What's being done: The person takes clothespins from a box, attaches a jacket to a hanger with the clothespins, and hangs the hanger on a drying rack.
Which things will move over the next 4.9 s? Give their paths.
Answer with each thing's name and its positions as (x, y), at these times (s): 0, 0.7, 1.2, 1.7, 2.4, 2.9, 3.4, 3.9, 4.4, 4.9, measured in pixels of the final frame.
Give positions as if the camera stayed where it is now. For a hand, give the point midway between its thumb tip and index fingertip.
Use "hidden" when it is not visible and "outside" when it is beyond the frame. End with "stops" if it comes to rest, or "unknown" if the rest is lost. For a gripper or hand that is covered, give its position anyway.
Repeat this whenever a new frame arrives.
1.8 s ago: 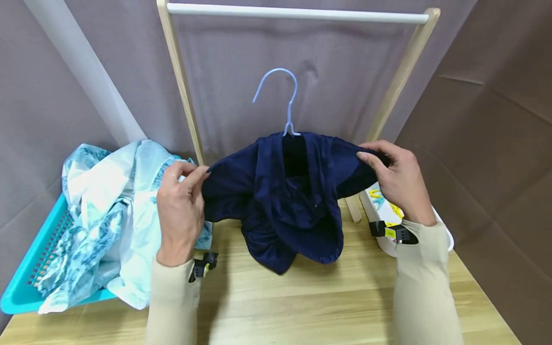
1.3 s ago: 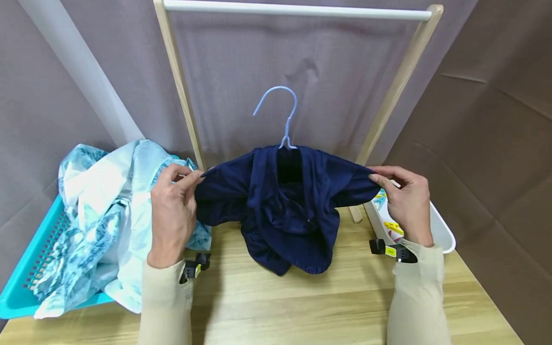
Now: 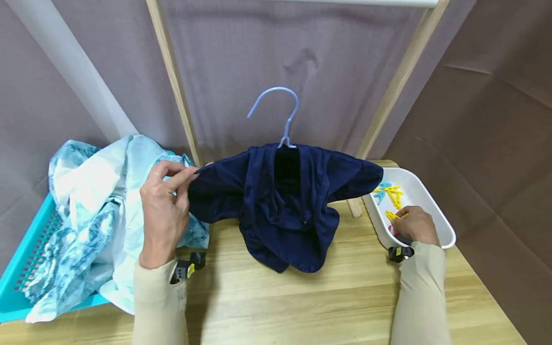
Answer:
yellow clothespin: (393, 217) (404, 170) (375, 168) (358, 169) (357, 157) stops
yellow clothespin: hidden hidden hidden hidden hidden hidden (395, 216) (395, 216) (392, 214) (388, 194)
right hand: (405, 221) (419, 166) (393, 162) (370, 166) (415, 207) (413, 220) (416, 211) (413, 212) (397, 216) (393, 197)

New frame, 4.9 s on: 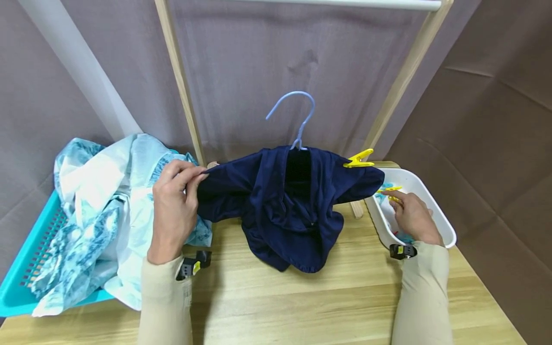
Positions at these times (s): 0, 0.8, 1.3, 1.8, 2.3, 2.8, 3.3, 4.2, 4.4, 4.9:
navy jacket on blue hanger: (292, 200) (291, 200) (290, 202) (279, 211) (279, 211) (293, 202) (294, 205) (313, 184) (316, 182) (303, 180)
yellow clothespin: (360, 159) (358, 156) (359, 156) (362, 160) (363, 159) (361, 162) (363, 173) (393, 170) (390, 170) (364, 169)
yellow clothespin: (390, 195) (382, 196) (308, 188) (226, 165) (223, 162) (222, 163) (226, 162) (281, 111) (289, 110) (271, 106)
left hand: (216, 170) (218, 173) (219, 173) (222, 174) (223, 173) (221, 171) (225, 170) (293, 232) (290, 224) (269, 195)
right hand: (394, 198) (387, 194) (314, 189) (229, 163) (236, 156) (398, 148) (368, 183) (395, 185) (391, 186) (372, 191)

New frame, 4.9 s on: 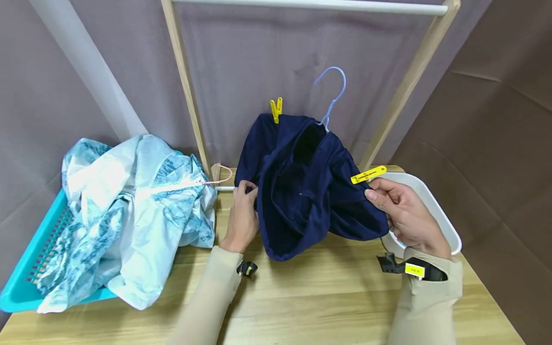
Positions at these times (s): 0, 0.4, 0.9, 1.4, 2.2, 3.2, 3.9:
navy jacket on blue hanger: (306, 184) (300, 178) (281, 172) (264, 132) (240, 150) (242, 144) hidden
yellow clothespin: (368, 174) (355, 175) (322, 158) (234, 101) (183, 108) (183, 107) hidden
yellow clothespin: (276, 109) (278, 97) (299, 74) (286, 46) (277, 70) (284, 71) hidden
left hand: (272, 198) (270, 192) (247, 175) (216, 164) (164, 156) (164, 158) unknown
right hand: (376, 197) (355, 198) (309, 181) (218, 131) (280, 164) (264, 189) unknown

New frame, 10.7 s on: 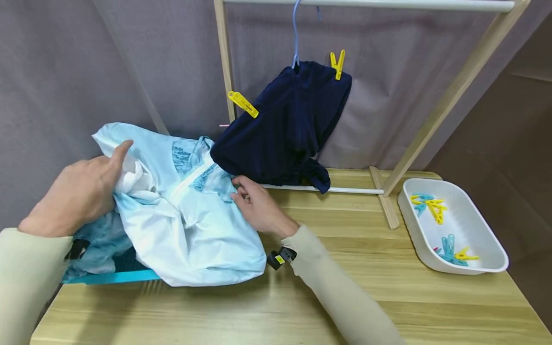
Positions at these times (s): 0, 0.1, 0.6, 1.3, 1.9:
light blue jacket on pink hanger: (179, 206) (178, 203) (189, 199) (198, 209) (175, 222)
left hand: (131, 163) (129, 163) (141, 169) (153, 185) (111, 206)
right hand: (241, 189) (243, 188) (255, 178) (260, 194) (258, 200)

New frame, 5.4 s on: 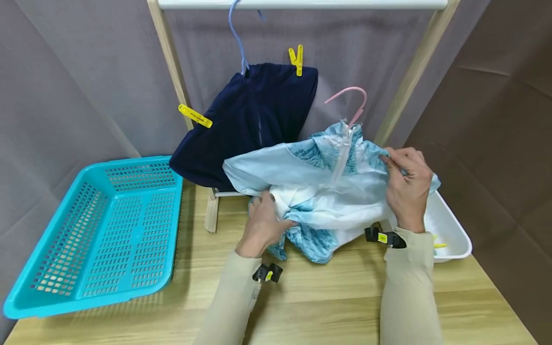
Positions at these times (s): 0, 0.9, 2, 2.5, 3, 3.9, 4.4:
light blue jacket on pink hanger: (326, 192) (311, 199) stops
yellow clothespin: hidden hidden (408, 206) (408, 206) (401, 223) (419, 198) (435, 166)
left hand: (290, 203) (235, 178) (233, 174) stops
right hand: (390, 150) (370, 155) (422, 221) (406, 216) (408, 226) (428, 187) (441, 162)

